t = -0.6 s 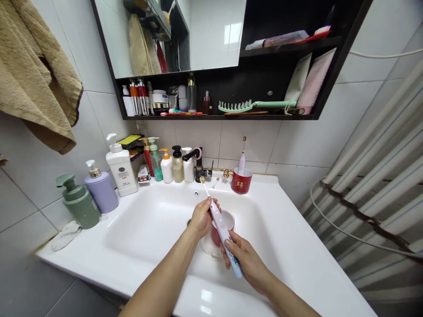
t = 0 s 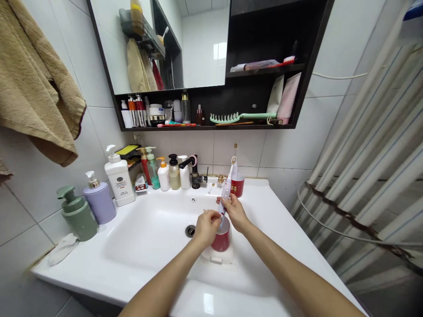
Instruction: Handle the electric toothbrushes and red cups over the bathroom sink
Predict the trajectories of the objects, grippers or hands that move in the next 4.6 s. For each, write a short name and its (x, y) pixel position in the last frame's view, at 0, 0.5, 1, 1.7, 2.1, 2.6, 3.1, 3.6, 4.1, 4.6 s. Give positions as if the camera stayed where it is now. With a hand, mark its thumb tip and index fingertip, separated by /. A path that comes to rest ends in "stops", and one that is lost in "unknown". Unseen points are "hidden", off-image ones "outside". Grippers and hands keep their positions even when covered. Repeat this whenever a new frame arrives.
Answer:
pink electric toothbrush with cartoon print: (225, 194) (220, 214) (265, 180) (265, 172) (262, 173) stops
pink and blue electric toothbrush: (235, 171) (235, 171) (235, 171) (235, 171) (237, 177) (226, 210) (220, 215) (234, 241) (212, 234) (212, 233)
red cup with gold ornament: (221, 236) (223, 238) (265, 207) (262, 191) stops
red cup with gold ornament: (237, 186) (237, 186) (237, 186) (241, 184) (235, 193) (227, 232) (220, 236) (219, 225) stops
white and yellow toothbrush head: (232, 166) (219, 187) (267, 157) (267, 152) stops
white and yellow toothbrush head: (235, 150) (235, 150) (235, 150) (235, 150) (245, 156) (233, 181) (224, 189) (212, 189) (187, 197) (186, 198)
left hand: (220, 219)/(223, 217) (222, 237)/(225, 241) (265, 205)/(268, 209) (247, 184)/(249, 178) (231, 194)/(235, 194) (219, 230)/(224, 229) (211, 235)/(217, 236) (210, 205)/(213, 202) (194, 202)/(196, 203) (192, 202)/(194, 204)
right hand: (221, 197)/(222, 196) (218, 215)/(217, 217) (263, 185)/(260, 186) (265, 175)/(263, 174) (264, 182)/(261, 180) (228, 213)/(225, 210) (220, 217)/(219, 213) (229, 216)/(222, 226) (215, 241)/(215, 246) (214, 239)/(216, 246)

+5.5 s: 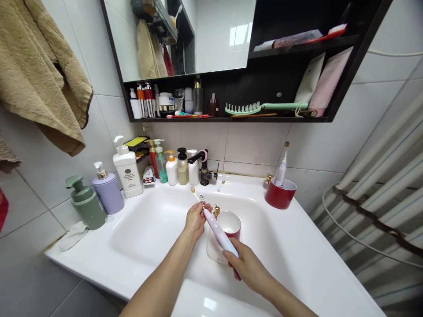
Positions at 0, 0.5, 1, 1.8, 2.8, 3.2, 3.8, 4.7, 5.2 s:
pink and blue electric toothbrush: (221, 236) (225, 233) (236, 220) (234, 224) (222, 234) (223, 234) stops
white and yellow toothbrush head: (196, 195) (196, 194) (229, 184) (225, 186) stops
white and yellow toothbrush head: (221, 186) (221, 186) (221, 186) (209, 185) (196, 191) (199, 190) (200, 190) (205, 189) (207, 187)
left hand: (202, 203)/(204, 203) (202, 199)/(203, 201) (228, 190)/(229, 189) (212, 192)/(213, 193) (204, 196)/(202, 199) (206, 196)/(210, 202) (207, 196)/(209, 200) (211, 198)/(212, 201) (213, 198)/(215, 199)
right hand: (225, 248)/(225, 252) (228, 244)/(226, 249) (237, 231)/(231, 233) (236, 237)/(231, 237) (227, 245)/(222, 244) (228, 245)/(223, 245) (228, 243)/(223, 241) (228, 244)/(222, 241) (227, 242)/(221, 238)

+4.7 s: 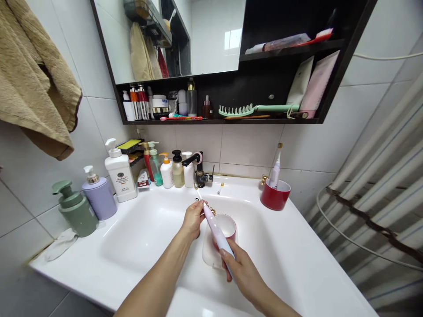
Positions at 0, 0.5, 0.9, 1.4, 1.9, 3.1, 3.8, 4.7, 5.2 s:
pink and blue electric toothbrush: (219, 236) (220, 236) (220, 239) (221, 239) (227, 204) hidden (247, 170) stops
red cup with gold ornament: (225, 229) (225, 229) (225, 229) (225, 229) (225, 229) (249, 189) stops
white and yellow toothbrush head: (199, 192) (201, 190) (202, 190) (205, 187) (234, 164) hidden (250, 148) stops
left hand: (205, 201)/(207, 204) (207, 201)/(210, 202) (207, 201)/(210, 203) (210, 201)/(214, 202) (221, 214)/(223, 209) (248, 187)/(253, 188) (246, 178)/(230, 159) (236, 166)/(254, 193) (233, 205)/(238, 223)
right hand: (222, 249)/(216, 246) (220, 247)/(215, 243) (221, 247)/(214, 244) (220, 245)/(216, 248) (224, 200)/(223, 199) unknown

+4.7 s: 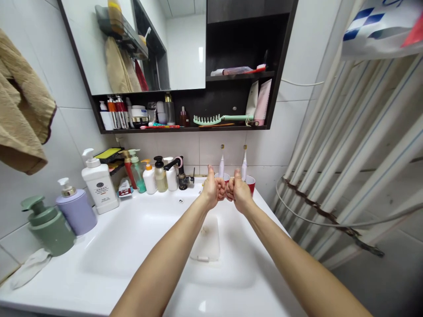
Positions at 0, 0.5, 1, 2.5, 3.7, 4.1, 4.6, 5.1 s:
pink electric toothbrush with cartoon print: (244, 171) (245, 172) (229, 201) (198, 232) (197, 234) (197, 234) (197, 235) (202, 221)
red cup with gold ornament: (249, 186) (246, 190) (223, 220) (208, 222) stops
white and yellow toothbrush head: (245, 151) (247, 152) (236, 172) (176, 197) (173, 200) (172, 200) (171, 199) (196, 188)
left hand: (208, 166)/(222, 186) (209, 199)/(215, 214) (226, 206)/(221, 195) (184, 201)/(185, 205) (179, 204)/(181, 205) (178, 204)/(180, 205) (176, 203)/(178, 205) (196, 193)/(194, 192)
right hand: (238, 170)/(234, 189) (244, 187)/(247, 189) (223, 222)/(222, 220) (200, 239)/(196, 233) (198, 238)/(196, 242) (198, 239)/(196, 241) (199, 241)/(198, 246) (204, 229)/(201, 225)

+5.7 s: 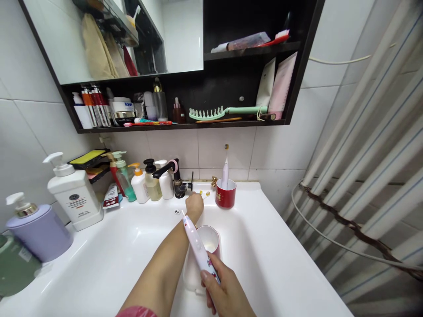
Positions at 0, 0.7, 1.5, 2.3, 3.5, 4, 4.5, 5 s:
pink electric toothbrush with cartoon print: (200, 253) (189, 267) (191, 266) (195, 266) (196, 263) (193, 266) (195, 270) (204, 221)
red cup with gold ornament: (209, 244) (209, 244) (209, 244) (209, 244) (209, 244) (209, 244) (209, 244) (208, 257)
white and yellow toothbrush head: (200, 193) (161, 215) (163, 212) (169, 211) (171, 208) (171, 210) (177, 204) (205, 180)
left hand: (202, 201)/(201, 202) (169, 217)/(168, 220) (172, 217)/(170, 223) (178, 222)/(180, 223) (182, 221)/(185, 223) (178, 218)/(181, 222) (184, 220)/(190, 220) (199, 258)/(206, 252)
right hand: (201, 269)/(197, 253) (193, 285)/(189, 275) (195, 285)/(191, 274) (195, 281)/(192, 266) (195, 278)/(193, 262) (192, 281)/(190, 264) (193, 268)/(192, 278) (199, 221)/(201, 226)

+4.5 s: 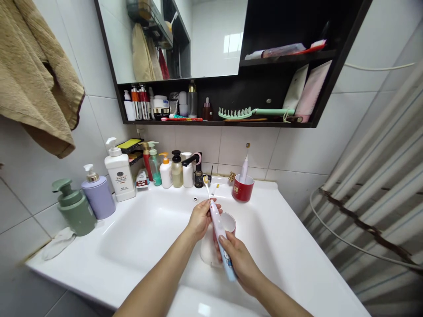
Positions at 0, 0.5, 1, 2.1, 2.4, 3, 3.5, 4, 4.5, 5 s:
pink electric toothbrush with cartoon print: (221, 238) (226, 206) (234, 211) (277, 175) stops
pink and blue electric toothbrush: (244, 171) (244, 171) (244, 171) (244, 171) (244, 178) (228, 213) (238, 246) (219, 242) stops
red cup with gold ornament: (227, 227) (227, 239) (238, 240) (276, 196) stops
red cup with gold ornament: (243, 188) (243, 188) (243, 188) (253, 187) (250, 196) (234, 245) (227, 232) stops
white and yellow toothbrush head: (208, 186) (230, 171) (235, 182) (279, 154) stops
white and yellow toothbrush head: (247, 150) (247, 150) (247, 150) (247, 150) (250, 155) (233, 184) (222, 188) (196, 198) stops
left hand: (212, 200)/(215, 201) (221, 233)/(227, 229) (232, 237)/(237, 236) (249, 187)/(248, 182) (244, 199)/(244, 197) (227, 243)/(229, 242) (211, 211)/(216, 213) (204, 206)/(205, 207) (202, 206)/(203, 207) (200, 206)/(202, 206)
right hand: (220, 234)/(218, 243) (222, 204)/(223, 210) (233, 215)/(232, 218) (277, 181)/(277, 181) (268, 187)/(266, 186) (227, 215)/(227, 215) (233, 224)/(231, 234) (222, 247)/(217, 251) (220, 246)/(217, 249) (221, 247)/(219, 254)

